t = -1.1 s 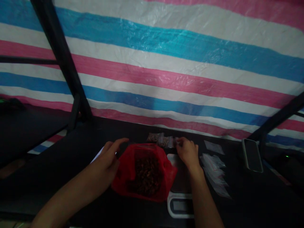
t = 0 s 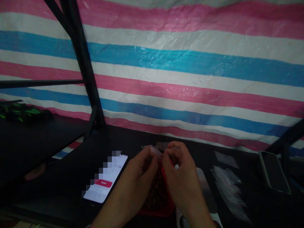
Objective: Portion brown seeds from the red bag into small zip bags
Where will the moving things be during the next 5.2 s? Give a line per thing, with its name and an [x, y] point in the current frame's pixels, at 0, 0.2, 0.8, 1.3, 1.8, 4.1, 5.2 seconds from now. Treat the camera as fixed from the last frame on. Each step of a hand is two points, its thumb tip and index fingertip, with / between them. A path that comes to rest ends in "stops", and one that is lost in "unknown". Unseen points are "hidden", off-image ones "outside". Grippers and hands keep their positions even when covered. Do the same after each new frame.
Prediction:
red plastic bag of brown seeds: [157, 193] [157, 193] [157, 193] [152, 186] [156, 187] [154, 191] [154, 191]
small clear zip bag: [157, 152] [153, 150] [151, 147] [150, 162] [153, 160] [226, 171] hidden
left hand: [163, 155]/[162, 163] [157, 150]/[157, 160] [144, 141]/[158, 153] [159, 157]/[154, 145] [160, 170]/[161, 146] [115, 131]/[126, 124] unknown
right hand: [163, 153]/[165, 148] [160, 154]/[157, 147] [159, 150]/[156, 145] [171, 171]/[161, 164] [181, 174]/[170, 171] [231, 170]/[231, 166] [181, 150]/[179, 152]

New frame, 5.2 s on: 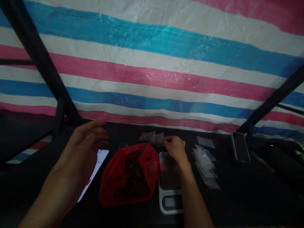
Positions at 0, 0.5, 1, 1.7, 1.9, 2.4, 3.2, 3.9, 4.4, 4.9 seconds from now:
red plastic bag of brown seeds: [131, 175] [131, 175] [131, 175] [131, 175] [131, 175] [133, 174] [137, 176] [128, 181] stops
small clear zip bag: [167, 141] [135, 141] [132, 144] [123, 150] [123, 151] [128, 152] [140, 154] [127, 145] [179, 134] hidden
right hand: [165, 139]/[163, 141] [138, 154]/[136, 158] [138, 149]/[135, 155] [135, 149]/[131, 151] [136, 153]/[133, 156] [159, 155]/[147, 150] [161, 150]/[150, 143] [159, 145]/[155, 140] [191, 139]/[186, 136] unknown

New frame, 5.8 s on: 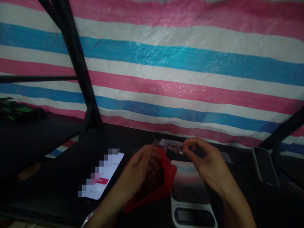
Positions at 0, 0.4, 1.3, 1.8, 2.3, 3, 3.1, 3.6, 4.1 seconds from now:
small clear zip bag: [175, 148] [158, 150] [149, 150] [140, 157] [148, 164] [156, 156] [157, 156] [158, 161] [155, 161]
left hand: [155, 143]/[160, 153] [159, 146]/[157, 153] [148, 152]/[145, 154] [139, 147]/[138, 140] [152, 153]/[146, 138] [164, 157]/[161, 138] [163, 157]/[161, 138] [163, 159]/[163, 140] [157, 157]/[156, 137]
right hand: [184, 147]/[181, 146] [171, 152]/[166, 151] [155, 151]/[153, 152] [150, 164]/[147, 162] [171, 162]/[164, 155] [175, 164]/[166, 156] [176, 164]/[167, 156] [177, 163]/[168, 155] [165, 160]/[161, 153]

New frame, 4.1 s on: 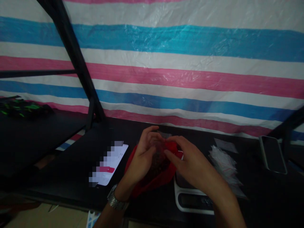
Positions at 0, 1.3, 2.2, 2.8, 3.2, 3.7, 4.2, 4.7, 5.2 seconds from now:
small clear zip bag: [158, 151] [155, 146] [154, 147] [177, 136] [219, 154] [220, 154] [213, 151] hidden hidden
small clear zip bag: [166, 136] [166, 136] [166, 136] [166, 136] [166, 136] [166, 136] [161, 134] [155, 122] [168, 135]
left hand: [159, 147]/[157, 128] [154, 145]/[158, 143] [154, 146]/[155, 152] [160, 140]/[162, 147] [155, 138]/[157, 141] [152, 139]/[155, 141] [149, 139]/[153, 141] [155, 134]/[155, 138] [166, 142]/[166, 148]
right hand: [167, 150]/[163, 143] [167, 144]/[164, 145] [167, 148]/[164, 150] [190, 134]/[188, 131] [224, 161]/[217, 147] [222, 155]/[215, 142] [169, 138]/[170, 136] [160, 136]/[160, 129] [164, 151]/[164, 146]

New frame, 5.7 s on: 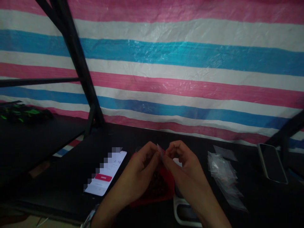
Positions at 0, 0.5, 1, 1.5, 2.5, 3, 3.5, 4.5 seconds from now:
red plastic bag of brown seeds: [154, 187] [154, 187] [150, 180] [153, 179] [151, 180] [151, 180] [151, 180] [155, 173]
small clear zip bag: [161, 151] [140, 150] [136, 156] [148, 154] [151, 164] [144, 159] [164, 141] [209, 159]
left hand: [162, 151]/[162, 158] [144, 136]/[151, 149] [149, 152]/[143, 138] [158, 155]/[154, 136] [154, 162]/[159, 148] [148, 156]/[153, 155] [138, 155]/[142, 159] [134, 159]/[132, 157]
right hand: [165, 153]/[168, 153] [154, 149]/[149, 147] [169, 162]/[160, 153] [175, 160]/[166, 150] [161, 154]/[158, 142] [155, 147]/[153, 141] [176, 132]/[176, 133] [171, 148]/[167, 148]

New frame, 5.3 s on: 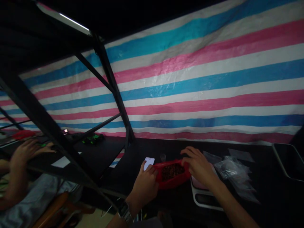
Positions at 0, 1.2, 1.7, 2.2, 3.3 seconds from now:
red plastic bag of brown seeds: [171, 173] [174, 171] [172, 166] [174, 171] [172, 173]
left hand: [156, 180]/[159, 177] [155, 171]/[163, 158] [155, 171]/[164, 157] unknown
right hand: [193, 165]/[182, 167] [199, 165]/[183, 156] [197, 165]/[184, 162] [197, 166]/[183, 161] [233, 183]/[227, 174]

